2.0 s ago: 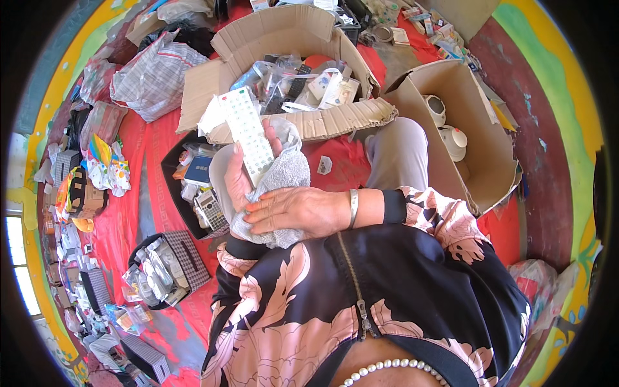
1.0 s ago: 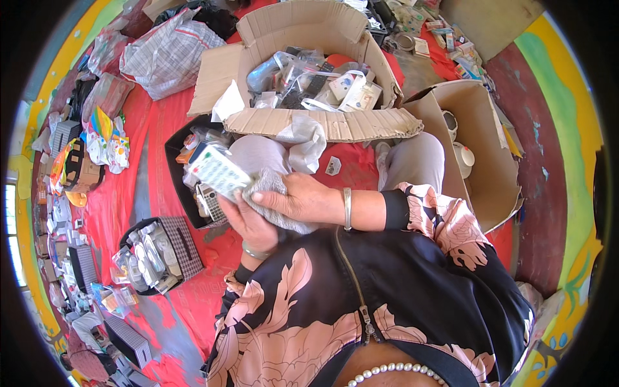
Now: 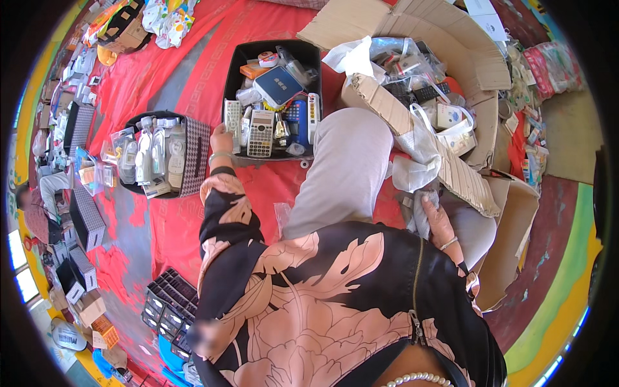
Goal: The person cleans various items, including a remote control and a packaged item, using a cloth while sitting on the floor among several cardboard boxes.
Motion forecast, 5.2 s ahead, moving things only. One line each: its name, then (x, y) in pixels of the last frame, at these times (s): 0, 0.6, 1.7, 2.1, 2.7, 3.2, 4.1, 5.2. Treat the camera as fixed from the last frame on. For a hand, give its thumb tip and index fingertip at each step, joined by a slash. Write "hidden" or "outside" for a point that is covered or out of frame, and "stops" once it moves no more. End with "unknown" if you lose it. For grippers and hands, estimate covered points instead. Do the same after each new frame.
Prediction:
grey cleaning cloth: (420, 211) (418, 216) (414, 215) (413, 215) (495, 231) (457, 224) (531, 208) (509, 209)
short flat black remote control: (428, 93) (428, 93) (433, 84) (469, 74) (445, 175) (449, 190) (454, 221) (460, 197)
left hand: (230, 132)/(225, 125) (225, 122)/(220, 118) (430, 90)/(427, 82) (467, 59)/(464, 59) (438, 138)/(454, 156) (446, 252)/(470, 224) (453, 195)/(463, 210) (439, 140)/(461, 162)
right hand: (425, 197)/(417, 196) (418, 206)/(414, 203) (418, 228)/(418, 220) (420, 225)/(421, 215) (524, 239)/(512, 215) (432, 250)/(454, 224) (532, 206)/(542, 199) (505, 219)/(510, 199)

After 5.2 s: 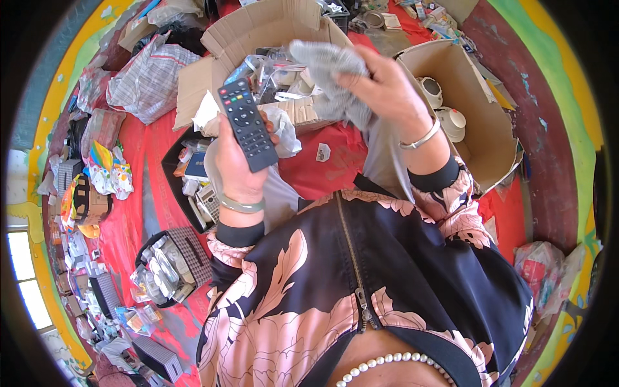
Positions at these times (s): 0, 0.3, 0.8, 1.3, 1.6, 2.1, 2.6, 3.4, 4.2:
grey cleaning cloth: (334, 77) (278, 111) (352, 73) (293, 115) (326, 102) (293, 111) (335, 65) (305, 153) (331, 102)
short flat black remote control: (249, 126) (291, 156) (274, 143) (293, 158) (284, 142) (290, 161) (284, 136) (226, 129) (276, 137)
left hand: (220, 116)/(252, 106) (267, 122)/(291, 115) (245, 126)/(286, 128) (269, 125)/(296, 121) (253, 126)/(292, 128) (283, 129)/(316, 138) (264, 116)/(299, 114) (202, 121)/(222, 99) (253, 126)/(282, 118)
right hand: (335, 87)/(330, 72) (275, 119)/(271, 83) (357, 43)/(347, 43) (288, 108)/(289, 84) (325, 71)/(312, 73) (287, 104)/(284, 90) (324, 59)/(325, 41) (313, 157)/(296, 127) (357, 74)/(326, 84)

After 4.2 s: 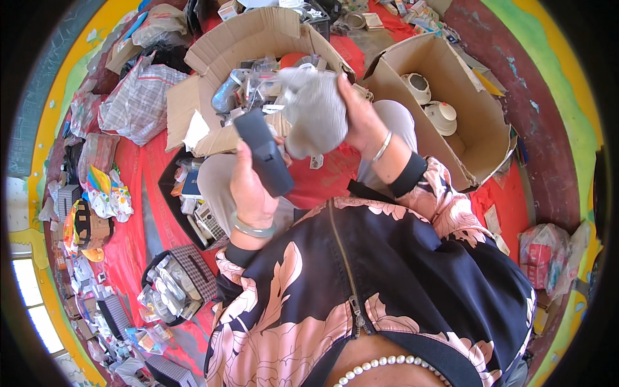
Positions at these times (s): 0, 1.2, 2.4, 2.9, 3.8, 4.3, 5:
grey cleaning cloth: (314, 111) (310, 187) (273, 131) (314, 131) (315, 103) (304, 115) (303, 116)
short flat black remote control: (263, 153) (295, 141) (247, 120) (254, 137) (277, 152) (296, 162) (298, 162)
left hand: (239, 144)/(267, 133) (266, 128)/(295, 103) (227, 126)/(251, 102) (217, 131)/(247, 104) (246, 130)/(284, 122) (271, 133)/(303, 143) (274, 133)/(308, 140)
right hand: (337, 81)/(308, 93) (295, 122)/(282, 137) (266, 142)/(272, 105) (325, 85)/(309, 96) (321, 78)/(304, 77) (290, 105)/(292, 92) (300, 93)/(300, 97)

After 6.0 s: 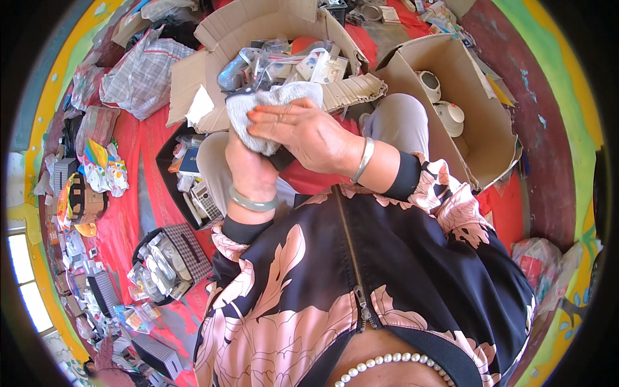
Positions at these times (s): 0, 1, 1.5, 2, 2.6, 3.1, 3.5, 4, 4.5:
grey cleaning cloth: (266, 114) (293, 166) (328, 159) (329, 161) (325, 168) (341, 144) (356, 121) (376, 89) (285, 153)
short flat black remote control: (274, 150) (172, 168) (183, 202) hidden hidden hidden hidden hidden hidden
long rounded black remote control: hidden hidden hidden (262, 88) (262, 88) (265, 103) (246, 55) (270, 108) (295, 102)
left hand: (229, 114)/(256, 98) (147, 175)/(160, 151) (186, 206)/(184, 206) (184, 209)/(185, 210) (236, 66)/(233, 70) (267, 90)/(266, 96) (248, 44)/(249, 50) (240, 88)/(270, 82) (265, 95)/(315, 99)
right hand: (283, 139)/(256, 130) (317, 158)/(290, 164) (346, 151)/(321, 148) (346, 156)/(324, 152) (341, 171)/(329, 164) (344, 169)/(339, 161) (341, 166)/(333, 160) (408, 69)/(390, 59) (309, 181)/(288, 180)

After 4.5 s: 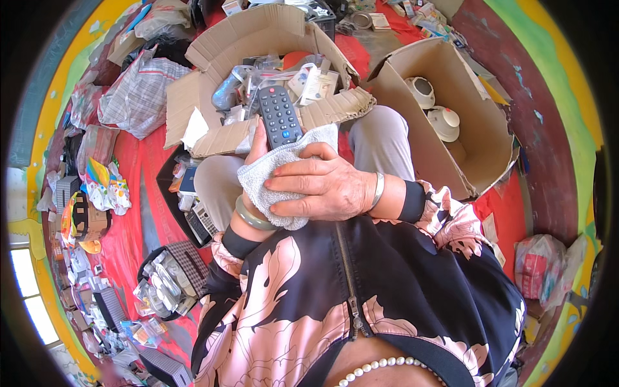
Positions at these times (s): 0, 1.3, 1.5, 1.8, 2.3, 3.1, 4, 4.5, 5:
grey cleaning cloth: (276, 179) (264, 124) (258, 150) (285, 173) (341, 102) (292, 124) (272, 130) (297, 148) (237, 155)
long rounded black remote control: (282, 128) (271, 169) (242, 133) (221, 143) (225, 150) hidden hidden (219, 146) (208, 133)
left hand: (253, 122)/(302, 124) (233, 130)/(258, 118) (217, 131)/(246, 118) (192, 132)/(221, 118) (192, 138)/(222, 118) (262, 134)/(291, 122) (237, 130)/(262, 115) (188, 137)/(214, 121) (191, 136)/(217, 115)
right hand: (301, 205)/(279, 206) (278, 142)/(249, 130) (285, 174)/(257, 165) (319, 191)/(290, 189) (348, 72)/(355, 84) (285, 105)/(275, 85) (265, 126)/(257, 102) (303, 142)/(290, 123) (268, 182)/(245, 174)

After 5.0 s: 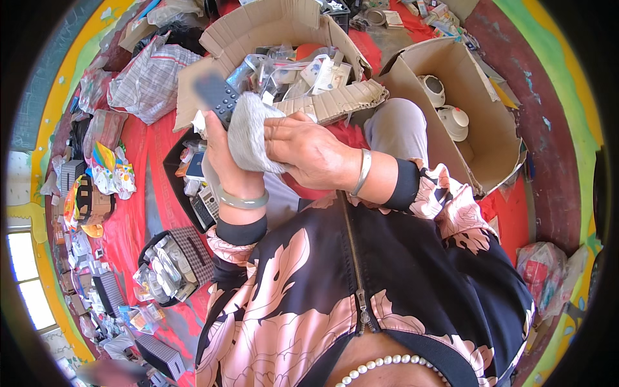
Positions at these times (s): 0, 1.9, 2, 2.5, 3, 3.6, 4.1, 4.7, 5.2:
grey cleaning cloth: (251, 134) (282, 132) (293, 142) (272, 133) (338, 88) (288, 98) (357, 82) (276, 118) (270, 146)
long rounded black remote control: (224, 108) (235, 116) (231, 120) (262, 79) (312, 134) (307, 174) (313, 135) (251, 107) (238, 94)
left hand: (206, 113)/(233, 95) (205, 113)/(241, 92) (199, 114)/(230, 93) (253, 122)/(281, 103) (287, 117)/(323, 124) (292, 126)/(300, 115) (290, 120)/(323, 133) (245, 118)/(265, 104) (230, 115)/(261, 95)
right hand: (280, 162)/(258, 152) (302, 153)/(290, 138) (314, 149)/(302, 134) (282, 152)/(264, 118) (331, 55)/(331, 48) (287, 114)/(287, 76) (374, 34)/(346, 33) (273, 116)/(265, 103) (272, 149)/(268, 98)

